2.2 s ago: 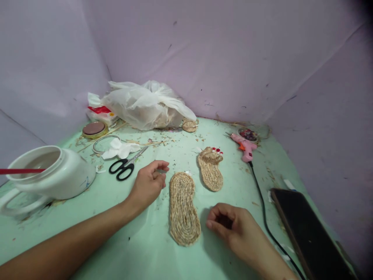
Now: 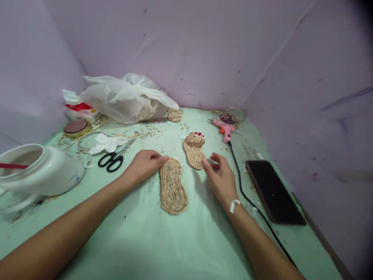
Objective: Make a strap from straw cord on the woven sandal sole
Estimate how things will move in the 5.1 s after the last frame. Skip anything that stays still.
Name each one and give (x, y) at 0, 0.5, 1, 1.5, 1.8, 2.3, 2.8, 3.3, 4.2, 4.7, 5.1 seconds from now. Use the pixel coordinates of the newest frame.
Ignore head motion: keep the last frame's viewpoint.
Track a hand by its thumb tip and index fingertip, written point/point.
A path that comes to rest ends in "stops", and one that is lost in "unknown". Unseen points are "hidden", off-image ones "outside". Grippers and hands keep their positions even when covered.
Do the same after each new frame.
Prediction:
woven sandal with red and white beads: (195, 150) (197, 156) (199, 171) (199, 170) (199, 171) (198, 170) (200, 167) (197, 167) (198, 170) (197, 174) (193, 146)
plain woven sandal sole: (173, 186) (173, 186) (178, 175) stops
small white tape strip: (234, 205) (230, 208) (241, 249) (240, 248) (244, 248) hidden hidden hidden (245, 240) (237, 238) (218, 194)
left hand: (169, 158)/(164, 164) (166, 160)/(165, 156) (170, 152)/(167, 150) (171, 158)/(170, 155) (168, 150)/(167, 147) (148, 143)/(150, 148) (154, 145)/(154, 151) (156, 146)/(155, 153) (157, 145)/(160, 148) (157, 149)/(160, 149) (160, 151)/(163, 152)
right hand: (203, 161)/(211, 154) (193, 172)/(206, 155) (201, 192)/(204, 178) (202, 190)/(205, 184) (202, 191)/(207, 182) (201, 191)/(203, 184) (200, 189)/(200, 183) (200, 191)/(198, 185) (208, 184)/(209, 177) (198, 193)/(196, 183) (205, 163)/(196, 157)

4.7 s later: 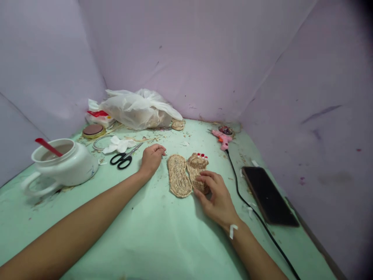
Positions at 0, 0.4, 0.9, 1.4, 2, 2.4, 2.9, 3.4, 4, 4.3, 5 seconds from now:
woven sandal with red and white beads: (198, 171) (195, 149) (194, 140) stops
braided straw cord: hidden hidden hidden hidden (218, 77) (233, 37) (177, 191) (187, 191) (188, 195) (189, 200) (192, 197)
black-handled scissors: (125, 157) (125, 157) (125, 157) (125, 157) (125, 157) (125, 157) (125, 157) (125, 157) (125, 157) (125, 157) (145, 152)
small white tape strip: (233, 229) (217, 193) (253, 133) (205, 125) (261, 47) hidden (238, 174) (222, 174) (223, 176) (237, 174) (238, 168)
left hand: (163, 151)/(165, 152) (166, 152)/(168, 154) (177, 168)/(182, 167) (176, 165)/(178, 166) (176, 162)/(180, 166) (147, 121)/(153, 120) (171, 140)/(171, 136) (171, 151)/(189, 144) (166, 140)/(176, 143) (124, 152)/(128, 152) (139, 155)/(143, 153)
right hand: (198, 190)/(197, 181) (205, 166)/(196, 160) (234, 119)/(234, 120) (200, 120)/(202, 118) (238, 29)/(235, 26) outside (178, 143)/(179, 149) (171, 151)/(176, 156) (172, 150)/(174, 156) (188, 137)/(189, 141) (192, 138)/(192, 138)

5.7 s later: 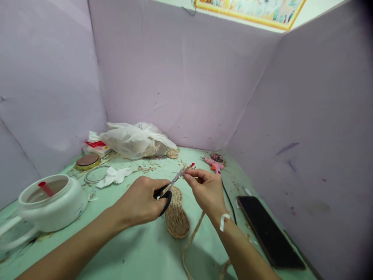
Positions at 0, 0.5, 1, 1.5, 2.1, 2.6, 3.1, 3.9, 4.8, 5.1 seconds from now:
braided straw cord: (190, 240) (192, 237) (183, 242) (184, 242) (185, 231) (181, 247) (184, 251) outside (193, 267) (192, 268)
black-handled scissors: (167, 191) (160, 180) (169, 187) (164, 183) (133, 174) (121, 182) stops
small white tape strip: (223, 221) (235, 206) (222, 214) (220, 214) (214, 215) (209, 215) (210, 215) (209, 231) hidden hidden
left hand: (164, 197)/(168, 201) (164, 190)/(166, 182) (168, 196)/(170, 200) (163, 191)/(165, 192) (126, 183)/(127, 185) (165, 185)/(174, 181) (162, 187)/(166, 194) (198, 226)/(207, 228) (121, 206)/(125, 200) (123, 197)/(121, 197)
right hand: (186, 174)/(184, 174) (191, 168)/(192, 167) (182, 174)/(184, 172) (181, 174)/(184, 172) (181, 174)/(183, 173) (169, 188)/(172, 186) (168, 187)/(171, 185) (173, 195)/(170, 198) (184, 181)/(181, 184) (182, 181)/(180, 185)

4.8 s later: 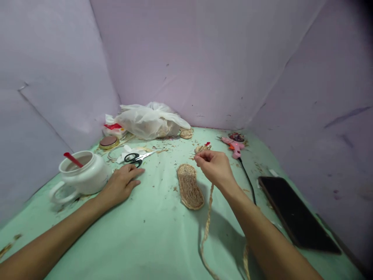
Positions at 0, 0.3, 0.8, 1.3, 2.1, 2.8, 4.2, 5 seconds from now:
braided straw cord: (206, 233) (205, 234) (208, 204) (210, 204) (217, 210) (214, 182) (234, 203) (225, 201)
left hand: (139, 179)/(143, 174) (139, 171)/(138, 172) (190, 158)/(192, 147) (185, 154)/(183, 160) (188, 158)/(192, 157) (160, 129)/(158, 131) (182, 163)/(172, 173) (180, 178)/(172, 178)
right hand: (198, 158)/(195, 161) (195, 158)/(194, 162) (191, 153)/(193, 159) (189, 156)/(191, 161) (188, 157)/(192, 163) (190, 158)/(189, 164) (206, 171)/(202, 180) (215, 172)/(211, 174)

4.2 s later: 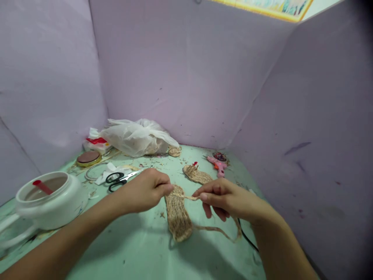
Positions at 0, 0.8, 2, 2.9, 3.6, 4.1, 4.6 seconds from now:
braided straw cord: (224, 233) (214, 227) (180, 199) (209, 233) (207, 227) (186, 177) (193, 181)
left hand: (173, 187)/(162, 199) (169, 203)/(160, 203) (175, 199)/(163, 203) (165, 187)/(154, 192) (172, 190)/(163, 203) (167, 173)/(161, 184) (172, 176)/(163, 187)
right hand: (196, 197)/(193, 207) (204, 195)/(199, 196) (191, 199)/(189, 198) (192, 194)/(188, 196) (178, 198)/(178, 197) (201, 187)/(195, 185) (216, 182)/(216, 193)

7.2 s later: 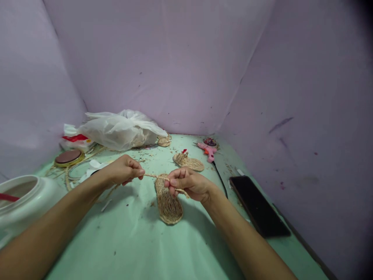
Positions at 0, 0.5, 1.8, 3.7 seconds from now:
braided straw cord: (149, 176) (153, 169) (124, 257) (144, 243)
left hand: (146, 174)/(140, 180) (152, 176)/(156, 172) (159, 174)/(163, 171) (150, 182)/(147, 185)
right hand: (171, 183)/(166, 185) (167, 179)/(163, 181) (161, 179)/(158, 184) unknown

